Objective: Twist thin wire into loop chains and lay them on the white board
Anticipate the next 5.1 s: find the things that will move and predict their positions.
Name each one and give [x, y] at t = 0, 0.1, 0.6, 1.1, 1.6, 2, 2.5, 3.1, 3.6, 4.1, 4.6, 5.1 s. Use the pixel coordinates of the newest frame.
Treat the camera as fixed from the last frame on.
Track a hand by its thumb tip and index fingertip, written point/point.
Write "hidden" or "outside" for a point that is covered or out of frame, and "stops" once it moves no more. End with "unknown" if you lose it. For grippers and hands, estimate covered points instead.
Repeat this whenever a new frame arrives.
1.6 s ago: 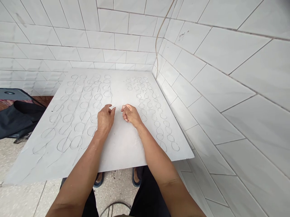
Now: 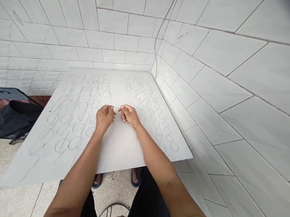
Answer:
thin wire loop: [117, 110] [116, 110] [114, 111] [114, 114] [114, 112] [114, 113] [114, 113] [115, 112] [115, 111] [114, 112] [124, 110] [129, 101]
left hand: [113, 108]/[115, 109] [112, 108]/[115, 108] [111, 107]/[113, 108] [111, 106]/[114, 107] [111, 105]/[114, 108] [112, 105]/[112, 110] [112, 105]/[113, 110] [114, 106]/[115, 104] [113, 104]/[115, 106] [110, 103]/[114, 108] [114, 107]/[111, 106] [124, 113]/[121, 110]
right hand: [121, 106]/[120, 111] [121, 107]/[119, 112] [117, 113]/[115, 115] [114, 116]/[116, 118] [115, 114]/[117, 115] [114, 115]/[116, 117] [114, 116]/[116, 117] [115, 115]/[117, 115] [116, 114]/[118, 114] [118, 112]/[117, 114] [125, 109]/[125, 112] [130, 100]/[130, 99]

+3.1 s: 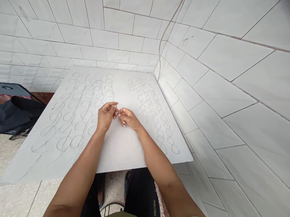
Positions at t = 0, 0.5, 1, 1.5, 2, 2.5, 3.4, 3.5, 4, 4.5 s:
thin wire loop: [118, 112] [118, 112] [117, 112] [126, 110] [131, 102] [132, 97] stops
left hand: [117, 106]/[118, 104] [117, 105]/[118, 107] [113, 103]/[117, 108] [117, 107]/[114, 106] [127, 114]/[123, 110] [125, 114]/[123, 110] [124, 116]/[123, 115] [124, 117]/[124, 116] [123, 120]/[124, 118] [124, 120]/[124, 118]
right hand: [118, 115]/[120, 115] [119, 114]/[120, 114] [121, 112]/[120, 114] [128, 109]/[127, 113] [132, 100]/[133, 99] [134, 99]/[133, 99] [119, 100]/[119, 102] [116, 97]/[117, 99] [111, 92]/[113, 94] [111, 95]/[110, 96]

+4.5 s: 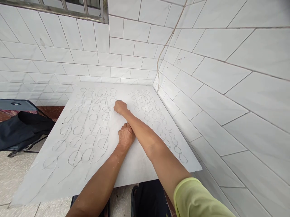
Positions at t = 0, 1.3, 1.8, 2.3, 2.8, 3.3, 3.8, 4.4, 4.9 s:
thin wire loop: [113, 106] [125, 120] stops
left hand: [131, 131]/[131, 129] [123, 118]/[126, 120] [126, 118]/[126, 121] [126, 120]/[127, 121] [124, 120]/[125, 120] [124, 118]/[125, 119] [126, 120]/[128, 122] [128, 120]/[129, 119] [126, 120]/[128, 119]
right hand: [118, 107]/[116, 108] [127, 118]/[128, 119] [131, 116]/[127, 115] [132, 116]/[128, 115] [130, 118]/[126, 117] stops

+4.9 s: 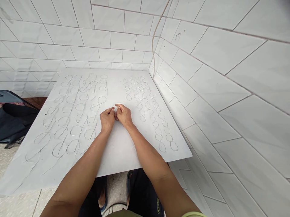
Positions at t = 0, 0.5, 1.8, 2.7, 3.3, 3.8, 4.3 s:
left hand: [114, 110]/[117, 108] [114, 108]/[117, 108] [117, 112]/[117, 114] stops
right hand: [117, 108]/[114, 107] [120, 102]/[117, 105] [125, 98]/[125, 109] [117, 108]/[117, 105] [123, 105]/[121, 102] [124, 105]/[120, 103] [122, 102]/[122, 101]

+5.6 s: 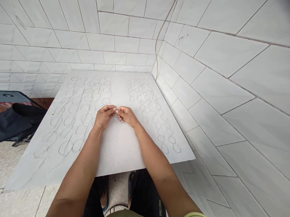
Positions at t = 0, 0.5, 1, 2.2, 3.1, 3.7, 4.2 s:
thin wire loop: [116, 113] [119, 110] [117, 109] [121, 109] [119, 109] [116, 109] [116, 110]
left hand: [116, 109]/[115, 108] [107, 104]/[112, 102] [113, 106]/[115, 107] [119, 111]/[118, 108] [116, 108]/[114, 106] [112, 109]/[113, 109] [111, 110]/[111, 113]
right hand: [115, 111]/[118, 114] [120, 109]/[121, 113] [121, 109]/[118, 108] [124, 106]/[123, 106] [125, 104]/[121, 108] [122, 106]/[120, 111] [121, 106]/[119, 110]

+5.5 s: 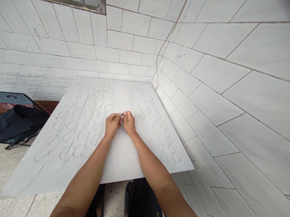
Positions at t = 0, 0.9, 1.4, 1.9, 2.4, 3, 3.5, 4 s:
thin wire loop: [122, 116] [128, 114] [136, 117] [134, 115] hidden hidden hidden hidden
right hand: [125, 112]/[122, 116] [131, 113]/[131, 117] [137, 114]/[137, 118] [125, 122]/[127, 116] [129, 120]/[130, 115] [127, 121]/[131, 116] [128, 116]/[129, 110] [111, 107]/[110, 106]

